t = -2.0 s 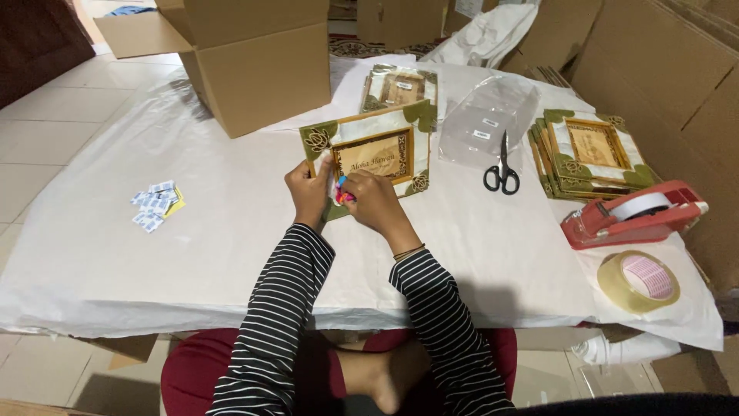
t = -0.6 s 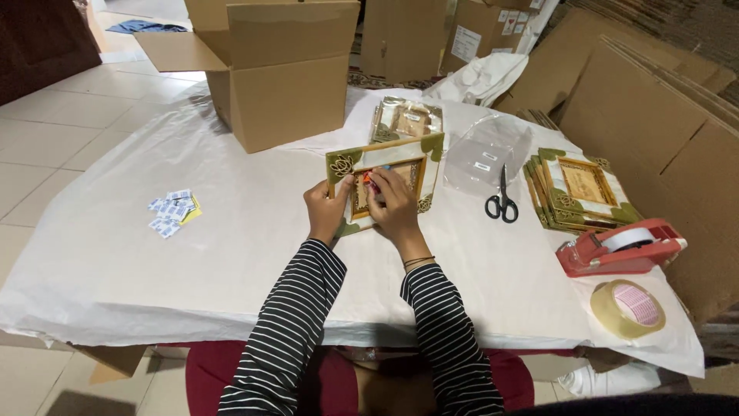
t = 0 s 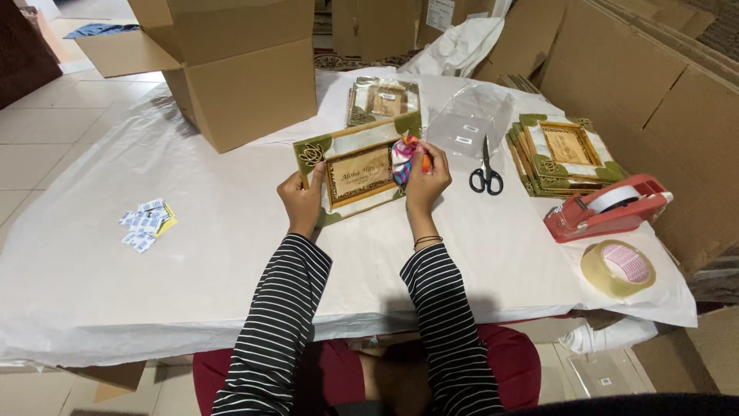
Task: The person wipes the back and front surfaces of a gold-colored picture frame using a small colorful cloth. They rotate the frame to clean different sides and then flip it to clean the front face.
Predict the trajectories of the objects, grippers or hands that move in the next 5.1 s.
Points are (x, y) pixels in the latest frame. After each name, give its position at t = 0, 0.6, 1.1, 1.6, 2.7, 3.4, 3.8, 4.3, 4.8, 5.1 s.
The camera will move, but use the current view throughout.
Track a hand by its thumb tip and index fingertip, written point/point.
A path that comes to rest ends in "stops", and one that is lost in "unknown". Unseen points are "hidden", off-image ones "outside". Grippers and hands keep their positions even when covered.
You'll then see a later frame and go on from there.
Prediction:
green and gold picture frame: (359, 170) (361, 168) (360, 166) (355, 166) (360, 164) (362, 165) (363, 167) (361, 164) (371, 160) (371, 159)
small colorful cloth: (406, 159) (403, 159) (336, 186) (337, 181) (344, 205) (347, 182) (350, 182) (345, 188) (352, 189) (351, 193)
left hand: (322, 164)/(313, 193) (318, 163)/(313, 192) (320, 163)/(314, 189) (317, 163)/(313, 190) (318, 160)/(315, 188) (332, 168)/(318, 185) (333, 167)/(319, 185) (322, 165)/(315, 192) (350, 171)/(333, 181) (348, 169)/(332, 177)
right hand: (420, 148)/(421, 146) (419, 150)/(418, 149) (333, 183)/(330, 174) (327, 181)/(328, 164) (330, 205)/(333, 193) (348, 170)/(346, 160) (353, 166)/(352, 161) (342, 174)/(342, 165) (352, 168)/(350, 160) (349, 172)/(346, 162)

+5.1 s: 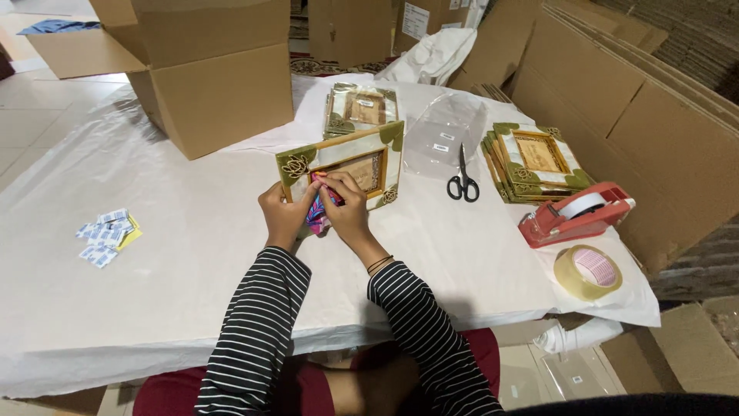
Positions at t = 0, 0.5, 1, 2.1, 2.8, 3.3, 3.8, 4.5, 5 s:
green and gold picture frame: (343, 172) (340, 174) (337, 173) (335, 173) (332, 177) (329, 177) (323, 175) (335, 184) (340, 183)
small colorful cloth: (322, 208) (318, 209) (316, 211) (320, 227) (317, 225) (358, 186) (359, 188) (373, 176) (334, 202)
left hand: (320, 183)/(302, 191) (317, 184)/(300, 190) (311, 187)/(294, 194) (306, 185)/(290, 199) (308, 188)/(286, 190) (306, 187)/(285, 187) (295, 180)/(287, 192) (291, 187)/(289, 217) (316, 194)/(298, 207)
right hand: (320, 186)/(317, 177) (316, 189)/(313, 180) (311, 191)/(307, 183) (311, 214)/(315, 209) (313, 213)/(314, 208) (363, 189)/(362, 188) (361, 183)/(360, 179) (369, 162)/(381, 153) (322, 186)/(326, 175)

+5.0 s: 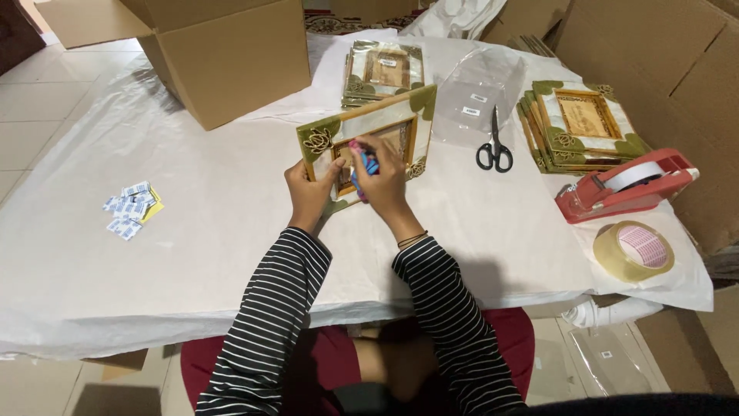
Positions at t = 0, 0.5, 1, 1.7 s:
small colorful cloth: (364, 168) (342, 198) (344, 188) (345, 189)
left hand: (346, 159)/(328, 173) (328, 155)/(312, 161) (327, 155)/(311, 171) (317, 152)/(312, 162)
right hand: (351, 151)/(356, 140) (328, 185)/(326, 178) (334, 164)/(331, 159) (349, 163)/(331, 157)

